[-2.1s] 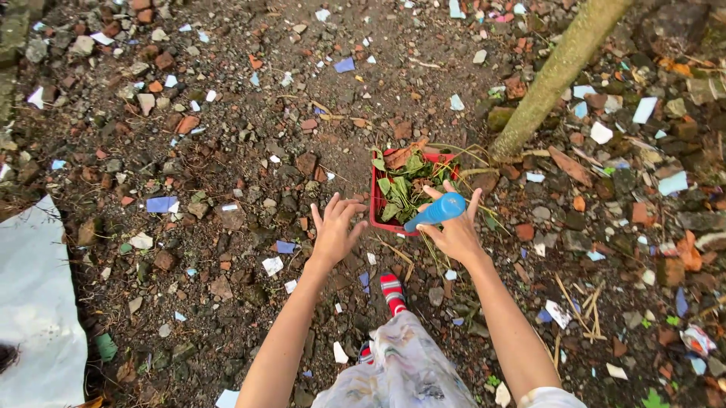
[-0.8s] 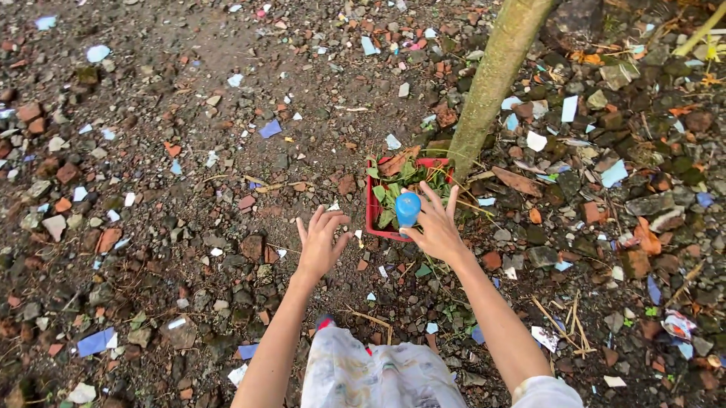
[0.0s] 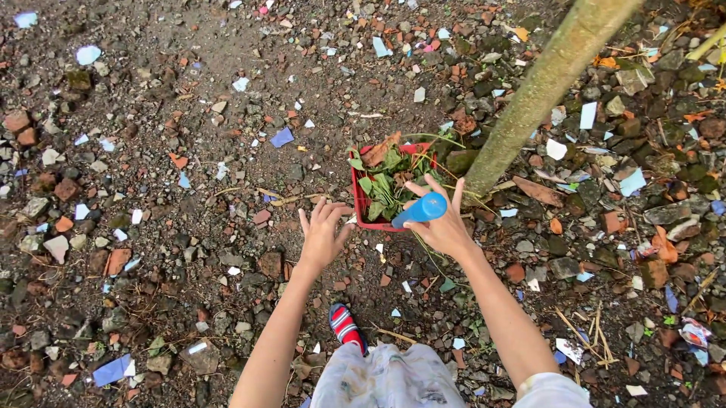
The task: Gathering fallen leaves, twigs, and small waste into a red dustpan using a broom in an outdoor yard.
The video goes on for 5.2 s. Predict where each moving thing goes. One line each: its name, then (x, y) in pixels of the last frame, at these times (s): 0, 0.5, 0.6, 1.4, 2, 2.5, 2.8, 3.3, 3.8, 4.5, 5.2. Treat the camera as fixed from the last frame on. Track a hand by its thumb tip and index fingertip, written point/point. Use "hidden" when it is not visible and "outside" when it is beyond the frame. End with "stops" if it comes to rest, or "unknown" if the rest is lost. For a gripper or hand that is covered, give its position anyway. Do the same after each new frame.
red dustpan with long blue handle: (397, 194) (342, 162) (338, 162) (321, 90) (331, 44) (341, 30) (329, 8) outside outside outside outside
left hand: (352, 228)/(351, 213) (305, 207)/(303, 191) (300, 203)/(298, 189) (282, 131)/(278, 115) (296, 77)/(293, 66) (299, 52)/(298, 38) (292, 22)/(291, 9) outside outside outside outside
right hand: (404, 228)/(408, 220) (353, 198)/(354, 188) (348, 195)/(348, 183) (329, 115)/(329, 106) (337, 67)/(337, 58) (341, 47)/(343, 38) (328, 21)/(332, 16) outside outside outside outside

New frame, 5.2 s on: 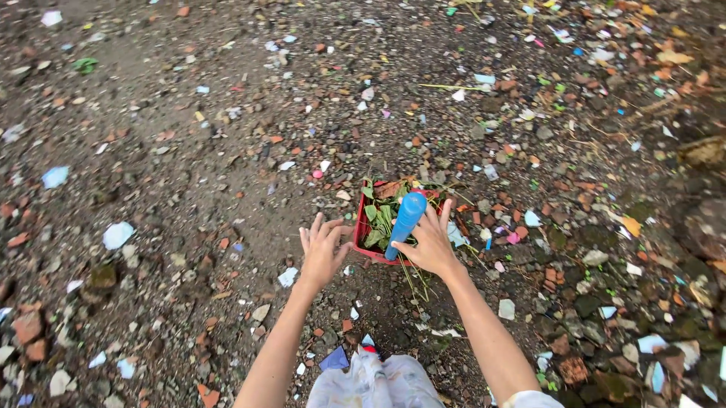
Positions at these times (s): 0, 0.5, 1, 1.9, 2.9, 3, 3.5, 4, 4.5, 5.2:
red dustpan with long blue handle: (396, 226) (437, 214) (425, 191) (324, 125) (358, 47) (365, 46) (408, 49) (430, 32) outside outside
left hand: (350, 247)/(351, 233) (386, 220)/(388, 207) (377, 188)/(380, 177) (299, 141)/(299, 133) (328, 69)/(327, 62) (333, 66)/(333, 60) (369, 56)/(370, 48) (393, 30)/(395, 24) outside outside
right hand: (392, 246)/(395, 228) (428, 226)/(438, 215) (418, 199)/(428, 188) (331, 139)/(333, 123) (361, 63)/(363, 52) (367, 61)/(369, 51) (404, 58)/(409, 48) (423, 37)/(432, 36) (418, 1)/outside outside

